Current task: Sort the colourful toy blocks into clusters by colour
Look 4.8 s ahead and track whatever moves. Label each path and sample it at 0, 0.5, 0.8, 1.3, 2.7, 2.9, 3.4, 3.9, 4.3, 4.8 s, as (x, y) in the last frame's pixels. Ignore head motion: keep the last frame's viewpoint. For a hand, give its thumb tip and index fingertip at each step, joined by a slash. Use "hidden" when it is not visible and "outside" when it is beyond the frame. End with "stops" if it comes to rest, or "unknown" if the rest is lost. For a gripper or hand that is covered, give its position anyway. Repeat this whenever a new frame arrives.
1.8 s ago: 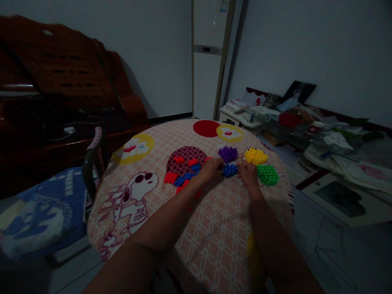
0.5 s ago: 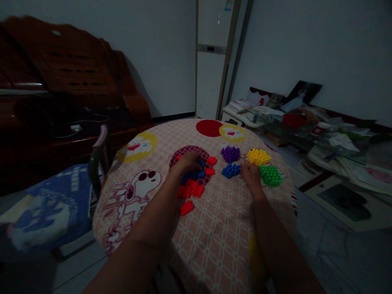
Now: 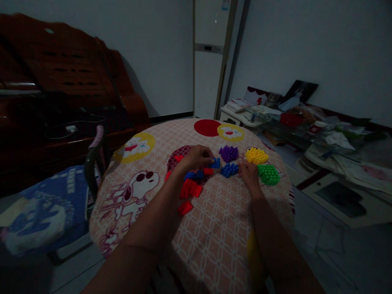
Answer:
blue toy block: (215, 163) (236, 171) (235, 171) hidden hidden hidden hidden hidden hidden hidden
blue toy block: (200, 174) (200, 174) (200, 174) (200, 174) (223, 168) hidden hidden hidden hidden hidden
blue toy block: (190, 175) (190, 175) (190, 175) (190, 175) (190, 175) (190, 175) (197, 172) (221, 164) (223, 167) hidden
left hand: (212, 162)/(212, 161) (234, 175)/(233, 174) (234, 177)/(233, 173) (196, 171)/(196, 169) (213, 169)/(218, 168) (192, 170)/(194, 168) (192, 172)/(194, 170) (216, 164)/(220, 162) (217, 166)/(223, 164) (199, 161)/(204, 158)

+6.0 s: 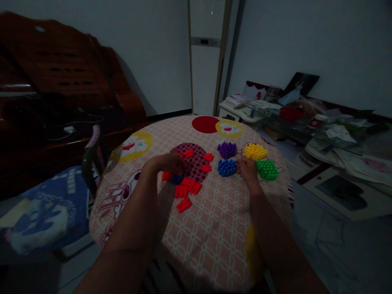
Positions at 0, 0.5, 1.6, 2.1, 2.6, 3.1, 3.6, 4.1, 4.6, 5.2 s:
blue toy block: (177, 178) (214, 167) (227, 166) (233, 173) (234, 171) hidden hidden hidden hidden hidden
red toy block: (178, 156) (178, 156) (178, 156) (178, 156) (178, 156) (178, 156) (180, 154) hidden hidden (241, 189)
red toy block: (189, 154) (189, 154) (189, 154) (189, 154) (189, 154) (189, 154) (189, 154) (187, 158) (185, 163) (186, 165)
red toy block: (208, 157) (208, 157) (208, 157) (208, 157) (208, 157) (208, 157) (208, 157) (208, 157) (206, 161) (194, 167)
left hand: (178, 174)/(185, 173) (211, 161)/(217, 162) (224, 171)/(225, 166) (230, 178)/(231, 176) (232, 176)/(233, 173) (207, 153)/(207, 151) (186, 156)/(185, 151) (201, 163)/(202, 157) (208, 164)/(208, 158) (239, 188)/(243, 184)
right hand: (239, 157)/(236, 165) (239, 157)/(236, 165) (239, 158)/(235, 164) (239, 158)/(236, 164) (239, 158)/(236, 165) (242, 157)/(238, 162) (249, 177)/(244, 182) (248, 180)/(242, 184) (248, 179)/(242, 184) (243, 184)/(241, 184)

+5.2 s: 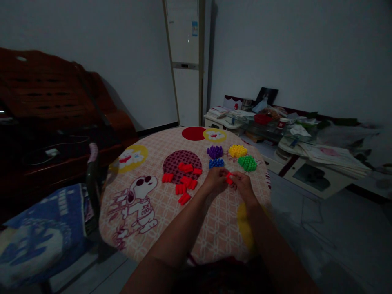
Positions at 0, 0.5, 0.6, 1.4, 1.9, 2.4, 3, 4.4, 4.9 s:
red toy block: (229, 178) (240, 177) stops
red toy block: (189, 168) (191, 169) (191, 169) (198, 159) (229, 175) (230, 176) (235, 181) stops
left hand: (228, 179)/(231, 176) (191, 166)/(192, 163) (189, 170)/(190, 167) (197, 161)/(199, 161) (226, 176)/(228, 175) (227, 176)/(229, 175) (233, 184)/(236, 183) (237, 185)/(236, 179) (230, 174)/(228, 166)
right hand: (230, 175)/(229, 177) (238, 176)/(239, 180) (239, 175)/(239, 181) (246, 173)/(242, 178) stops

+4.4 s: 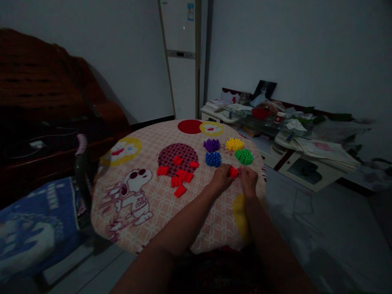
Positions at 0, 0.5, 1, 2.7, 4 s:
red toy block: (178, 161) (178, 161) (178, 160) (228, 173) (228, 173)
red toy block: (187, 177) (187, 177) (187, 177) (187, 177) (221, 171)
left hand: (233, 178)/(232, 172) (226, 167)/(224, 159) (178, 158)/(178, 159) unknown

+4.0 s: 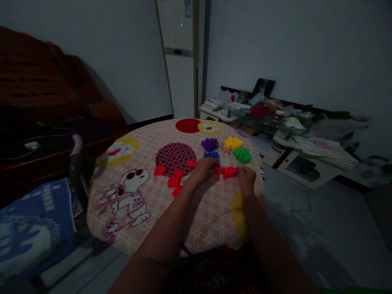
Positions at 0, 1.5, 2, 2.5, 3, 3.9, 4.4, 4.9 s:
pair of red toy blocks: (160, 171) (160, 171) (161, 172) (184, 166) (208, 161) (227, 171) stops
left hand: (214, 169)/(219, 168) (221, 177)/(223, 171) (163, 166)/(160, 162) unknown

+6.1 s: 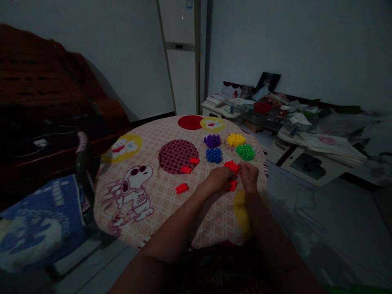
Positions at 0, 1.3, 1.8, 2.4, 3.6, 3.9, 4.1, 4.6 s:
pair of red toy blocks: (232, 185) (231, 172) (233, 171) (230, 173) hidden hidden hidden hidden
red toy block: (182, 188) (182, 188) (182, 188) (180, 189) (223, 171) stops
left hand: (229, 183)/(231, 182) (232, 177)/(231, 175) (233, 177)/(231, 171) (183, 187)/(186, 184) (224, 179)/(221, 172) (223, 179)/(222, 172) (220, 176)/(220, 169) (192, 160)/(189, 161)

